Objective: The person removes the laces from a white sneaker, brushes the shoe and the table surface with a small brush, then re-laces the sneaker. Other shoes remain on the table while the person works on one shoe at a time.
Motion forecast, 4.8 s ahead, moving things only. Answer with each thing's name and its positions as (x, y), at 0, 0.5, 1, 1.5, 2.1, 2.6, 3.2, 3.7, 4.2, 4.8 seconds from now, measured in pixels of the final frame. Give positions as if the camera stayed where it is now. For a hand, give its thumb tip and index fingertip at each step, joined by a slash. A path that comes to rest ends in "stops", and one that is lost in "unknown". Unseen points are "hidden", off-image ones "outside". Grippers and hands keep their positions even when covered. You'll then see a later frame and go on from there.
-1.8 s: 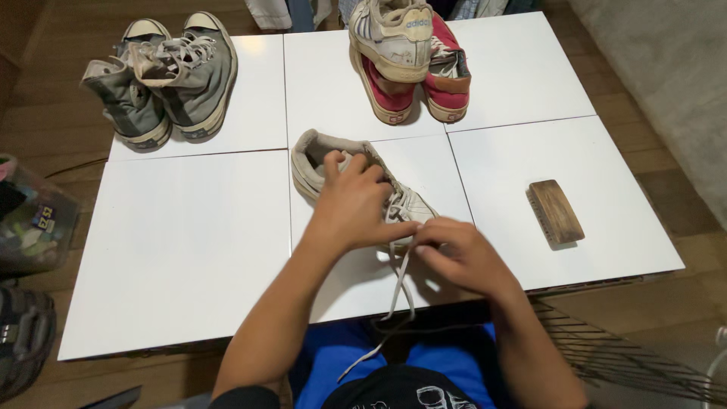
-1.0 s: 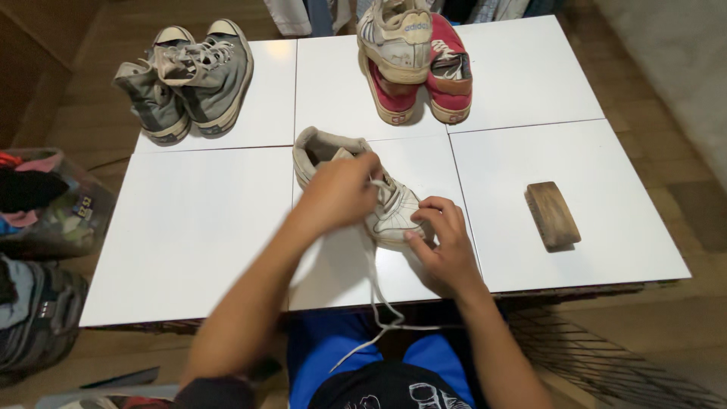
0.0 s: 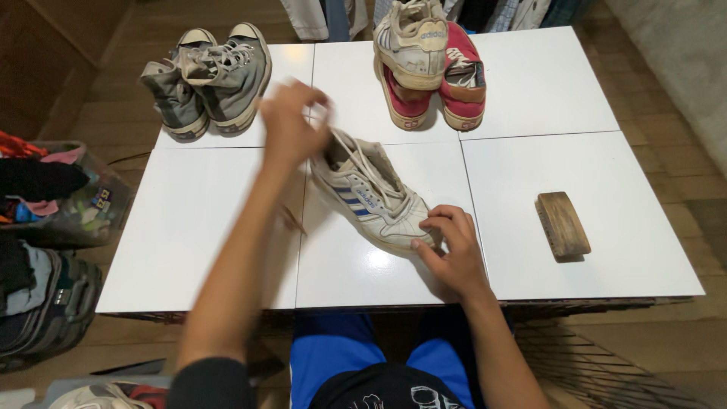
white sneaker with blue stripes: (375, 195) (367, 190) (382, 186) (377, 190) (379, 188) (381, 185) stops
white shoelace: (338, 141) (331, 115) (374, 189) (367, 196) (367, 198) (372, 196) (372, 196) (380, 206) (375, 205) (385, 232)
left hand: (330, 117)/(327, 109) (401, 223)/(387, 216) (374, 230)/(362, 218) (367, 231)/(351, 226) (368, 232)/(355, 233) (379, 222)/(368, 225) (393, 225)/(369, 228) (392, 254)/(383, 254) (393, 221)/(373, 227) (395, 300)/(383, 304)
right hand: (415, 245)/(423, 226) (399, 274)/(407, 225) (394, 209)/(391, 183) (379, 202)/(384, 195) (379, 201)/(386, 196) (382, 212)/(385, 197) (392, 203)/(394, 187) (392, 196)/(401, 181) stops

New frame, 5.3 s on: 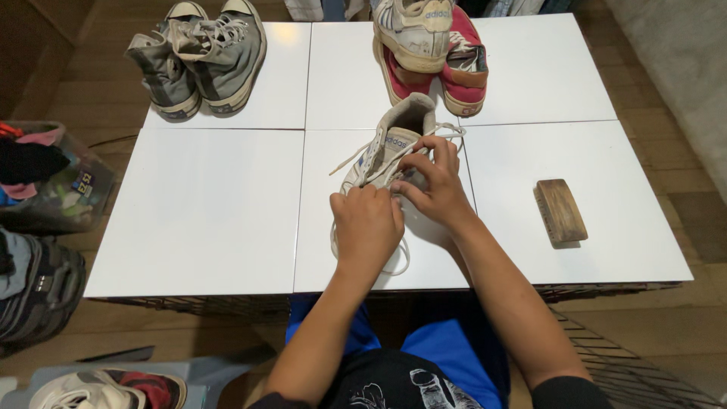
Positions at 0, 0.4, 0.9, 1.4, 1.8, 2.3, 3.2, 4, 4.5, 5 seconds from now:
white shoelace: (386, 193) (390, 219) (384, 189) (389, 220) (384, 194) (387, 210) (381, 190) (367, 190) (391, 203) (392, 228)
left hand: (399, 202)/(386, 207) (400, 260)/(392, 267) (403, 202)/(384, 208) (401, 260)/(394, 268) (400, 205)/(382, 213) (394, 230)/(388, 244) (404, 199)/(398, 205) (361, 189)/(355, 191) (390, 213)/(388, 216) (378, 260)/(371, 260)
right hand: (392, 186)/(402, 167) (392, 183)/(402, 167) (393, 183)/(402, 165) (391, 182)/(402, 165) (394, 186)/(401, 168) (390, 187)/(403, 169) (392, 186)/(405, 171) (392, 191)/(406, 171) (404, 177)/(402, 148) (418, 165)/(407, 137)

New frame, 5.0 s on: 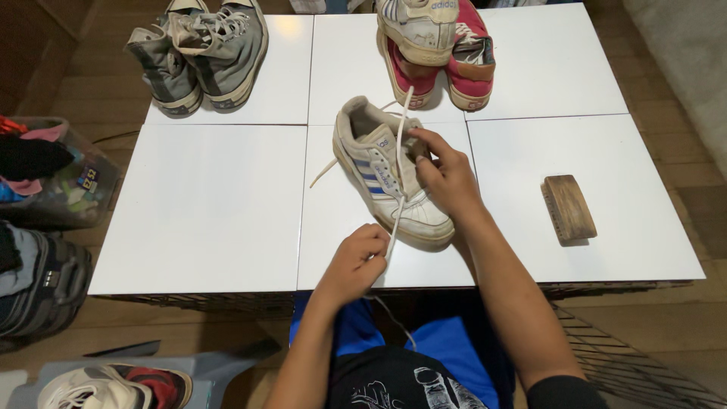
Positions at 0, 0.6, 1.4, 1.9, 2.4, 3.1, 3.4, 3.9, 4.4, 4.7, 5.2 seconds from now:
white shoelace: (395, 225) (408, 202) (399, 228) (406, 206) (397, 236) (405, 211) (400, 236) (404, 206) (405, 230) (401, 257) (396, 272)
left hand: (382, 257)/(375, 258) (413, 205)/(397, 213) (390, 265)/(369, 273) (409, 215)/(402, 222) (393, 295)/(375, 304) (407, 220)/(399, 229) (399, 279)/(385, 291) (415, 212)/(393, 217) (408, 252)/(399, 267) (401, 295)/(387, 310) (399, 297)/(391, 303)
right hand: (422, 160)/(411, 132) (410, 235)/(447, 175) (405, 231)/(448, 174) (406, 225)/(448, 176) (403, 229)/(446, 173) (404, 225)/(449, 174) (403, 230)/(449, 175) (405, 228)/(448, 177) (407, 229)/(452, 174) (408, 228)/(454, 173) (439, 243)/(443, 228)

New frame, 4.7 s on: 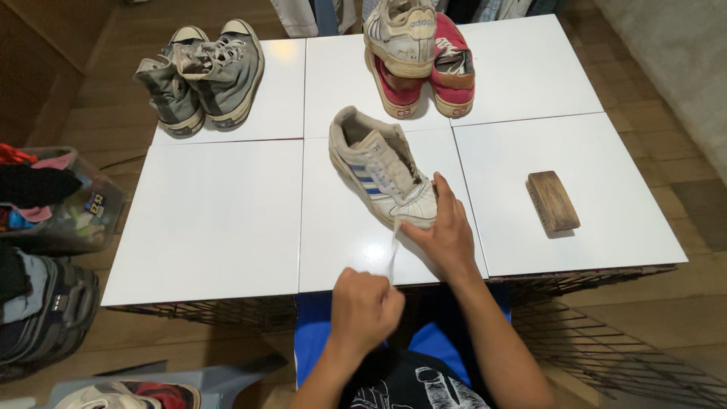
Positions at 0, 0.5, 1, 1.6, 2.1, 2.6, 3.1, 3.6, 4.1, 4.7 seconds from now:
white shoelace: (393, 252) (389, 266) (444, 306) (448, 333) (518, 293) (491, 302) (493, 307) (486, 316) (395, 314) (390, 310)
left hand: (394, 288)/(382, 303) (393, 290)/(385, 296) (398, 333)/(397, 341) (427, 341)/(415, 344) (339, 318)/(337, 327) (248, 318)/(251, 319) (227, 327)/(228, 313) (287, 338)/(299, 309) (387, 325)/(386, 313) (374, 287)/(377, 279)
right hand: (399, 227)/(439, 172) (429, 239)/(432, 224) (531, 224)/(517, 243) (465, 324)/(456, 334) (688, 277)/(675, 293) outside outside (654, 278)/(639, 287) (402, 323)/(393, 324) (401, 331)/(392, 323)

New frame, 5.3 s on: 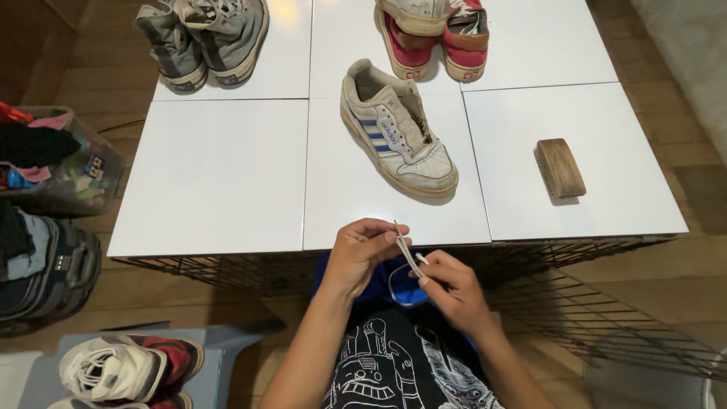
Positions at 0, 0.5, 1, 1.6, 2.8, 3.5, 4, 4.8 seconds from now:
white shoelace: (412, 265) (416, 262) (433, 277) (398, 184) (386, 209) (443, 259) (452, 231) (506, 233)
left hand: (390, 235)/(392, 228) (395, 228)/(394, 211) (439, 254)/(451, 224) (266, 77)/(244, 55) (175, 122)/(155, 114) (317, 156)/(317, 141) (445, 212)/(449, 199) (491, 187)/(502, 178)
right hand: (420, 279)/(413, 274) (425, 276)/(418, 274) (467, 289)/(484, 242) (488, 257)/(470, 261) (600, 312)/(589, 306) (680, 284)/(674, 275) (462, 216)/(461, 204) (502, 206)/(503, 188)

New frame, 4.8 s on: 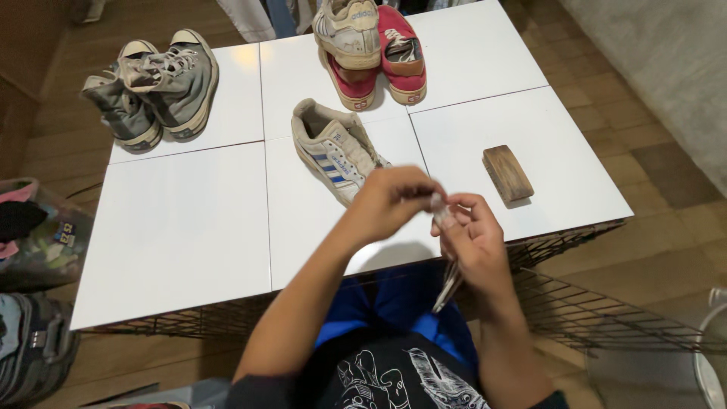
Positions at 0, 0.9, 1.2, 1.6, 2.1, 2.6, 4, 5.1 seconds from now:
white sneaker with blue stripes: (344, 159) (344, 159) (353, 166) (344, 167) (313, 187) (330, 202) (347, 226) (335, 219)
white shoelace: (449, 244) (444, 158) (450, 176) stops
wooden shoe brush: (508, 174) (508, 174) (502, 168) (503, 165) (505, 183) (351, 236) (392, 183) (420, 194)
left hand: (433, 204)/(441, 193) (427, 105)/(430, 101) (374, 108)/(382, 103) (303, 163)/(306, 152) (297, 226)/(267, 187) (296, 230)/(283, 224) (308, 249)/(295, 237) (356, 238)/(331, 213)
right hand: (447, 219)/(446, 202) (458, 208)/(457, 192) (481, 190)/(488, 179) (495, 178)/(510, 144) (507, 180)/(507, 155) (356, 256)/(355, 225) (388, 199)/(385, 169) (418, 210)/(419, 180)

